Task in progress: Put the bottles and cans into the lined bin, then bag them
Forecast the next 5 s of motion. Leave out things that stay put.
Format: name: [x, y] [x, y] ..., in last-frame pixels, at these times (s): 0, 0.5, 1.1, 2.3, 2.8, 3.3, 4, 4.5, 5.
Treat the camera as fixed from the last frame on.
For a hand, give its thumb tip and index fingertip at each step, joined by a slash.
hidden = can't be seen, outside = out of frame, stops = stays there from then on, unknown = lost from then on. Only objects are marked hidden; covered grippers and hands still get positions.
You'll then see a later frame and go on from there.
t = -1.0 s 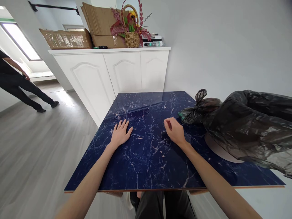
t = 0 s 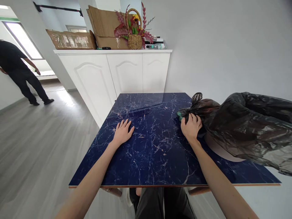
small black plastic bag: [199, 110] [180, 110] [150, 118] [147, 122] [146, 121] [146, 125] [147, 124] [151, 123] [147, 125]
left hand: [134, 127]/[131, 121] [134, 127]/[132, 121] [141, 126]/[142, 122] [126, 122]/[126, 124] [119, 119]/[120, 122] [123, 121]/[119, 116] [135, 122]/[135, 125] [133, 123]/[134, 123] [143, 128]/[145, 123]
right hand: [184, 119]/[187, 114] [168, 123]/[167, 116] [152, 138]/[146, 128] [161, 126]/[162, 121] [174, 119]/[170, 118] [171, 121]/[167, 124] [161, 129]/[159, 125] [152, 137]/[142, 128] [156, 131]/[151, 121]

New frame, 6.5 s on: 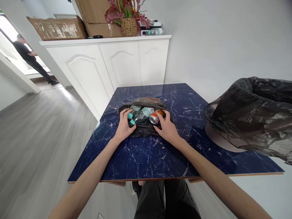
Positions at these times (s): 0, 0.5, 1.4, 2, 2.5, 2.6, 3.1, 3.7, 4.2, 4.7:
clear water bottle with teal cap: [136, 111] [136, 113] [134, 111] [90, 119] [96, 116] stops
clear water bottle with teal cap: [142, 115] [142, 115] [142, 115] [142, 115] [142, 115] [142, 115] [142, 115] [144, 118] [124, 127] [86, 131]
left hand: [135, 124]/[133, 110] [133, 121]/[132, 113] [131, 115]/[127, 110] [77, 103]/[75, 100] [87, 99]/[86, 98] [88, 98]/[87, 97] [106, 111]/[100, 107] [139, 125]/[135, 123] [112, 111]/[114, 107] [66, 111]/[70, 110]

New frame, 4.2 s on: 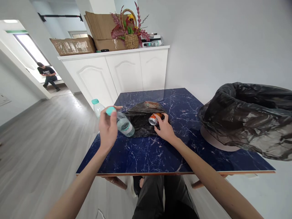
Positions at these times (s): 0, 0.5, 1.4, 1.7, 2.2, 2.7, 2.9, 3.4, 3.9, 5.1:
clear water bottle with teal cap: [122, 123] [95, 128] [93, 124] [91, 123] stops
orange soda can: [156, 119] [155, 119] [155, 119] [155, 119] [151, 119] [153, 116] [149, 116] [108, 139] [86, 145] [88, 142]
left hand: [115, 112]/[117, 109] [80, 112]/[83, 112] [88, 113]/[78, 109] [105, 128]/[98, 124] [142, 131]/[143, 125] [156, 121]/[148, 113] [150, 121]/[144, 116] [104, 146]/[113, 137] [100, 148]/[87, 143] [145, 119]/[147, 115]
right hand: [156, 127]/[155, 115] [156, 127]/[155, 116] [156, 127]/[155, 115] [155, 126]/[154, 116] [158, 125]/[153, 114] [160, 122]/[158, 111] [161, 122]/[161, 111] [161, 123]/[161, 113] [161, 124]/[159, 114] [156, 122]/[156, 112]

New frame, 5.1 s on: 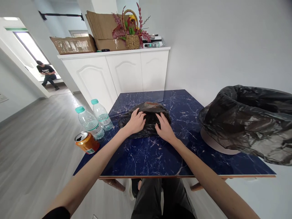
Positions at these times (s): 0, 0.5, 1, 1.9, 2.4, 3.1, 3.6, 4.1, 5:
small black plastic bag: [147, 120] [153, 115] [154, 117] [158, 119] [158, 119] [158, 120] [159, 127] [158, 161] [140, 175]
orange soda can: hidden [154, 105] [153, 107] [114, 127] [109, 136] [106, 132] stops
left hand: [145, 120]/[147, 116] [150, 109]/[150, 100] [150, 114]/[152, 104] [123, 127]/[114, 123] [116, 142]/[101, 138] [120, 144]/[118, 140] [138, 129]/[131, 124] [129, 129]/[127, 126] [115, 143]/[112, 132]
right hand: [156, 124]/[156, 114] [160, 117]/[162, 109] [161, 116]/[164, 109] [167, 120]/[172, 116] [167, 121]/[172, 117] [175, 118]/[178, 111] [183, 131]/[183, 128] unknown

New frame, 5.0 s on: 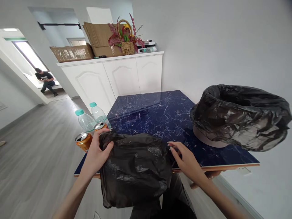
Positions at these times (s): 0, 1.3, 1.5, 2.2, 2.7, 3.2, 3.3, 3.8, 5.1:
small black plastic bag: [136, 168] [150, 167] [149, 162] [155, 151] [155, 148] [154, 139] [152, 139] [158, 139] [155, 150]
left hand: [113, 141]/[109, 132] [147, 147]/[148, 136] [138, 132]/[138, 126] [131, 180]/[147, 165] [127, 145]/[131, 147] [164, 147]/[167, 136] [168, 143]/[170, 131] [147, 135]/[146, 127] [134, 182]/[142, 178]
right hand: [171, 150]/[166, 144] [161, 156]/[158, 142] [162, 149]/[161, 138] [177, 151]/[174, 138] [187, 159]/[180, 150] [177, 137]/[175, 128] [172, 138]/[168, 127] [171, 139]/[169, 130] [160, 149]/[156, 147]

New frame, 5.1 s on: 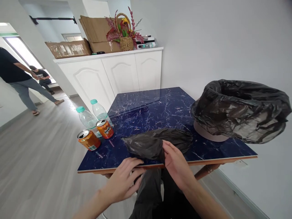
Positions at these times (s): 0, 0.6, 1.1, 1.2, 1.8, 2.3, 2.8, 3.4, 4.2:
small black plastic bag: [157, 145] [174, 137] [173, 142] [174, 142] [177, 143] [184, 145] [181, 143] [179, 141] [181, 106]
left hand: [137, 175]/[145, 172] [178, 144]/[178, 134] [182, 151]/[183, 139] [182, 152]/[182, 139] [166, 168]/[169, 145] [167, 139]/[165, 137] [163, 135]/[163, 129] [151, 124]/[151, 124] [146, 120]/[145, 122]
right hand: [162, 143]/[158, 142] [199, 149]/[204, 137] [182, 142]/[180, 134] [188, 142]/[185, 133] [192, 163]/[177, 156] [194, 145]/[198, 131] [177, 151]/[177, 138] [175, 163]/[179, 148] [180, 109]/[186, 110]

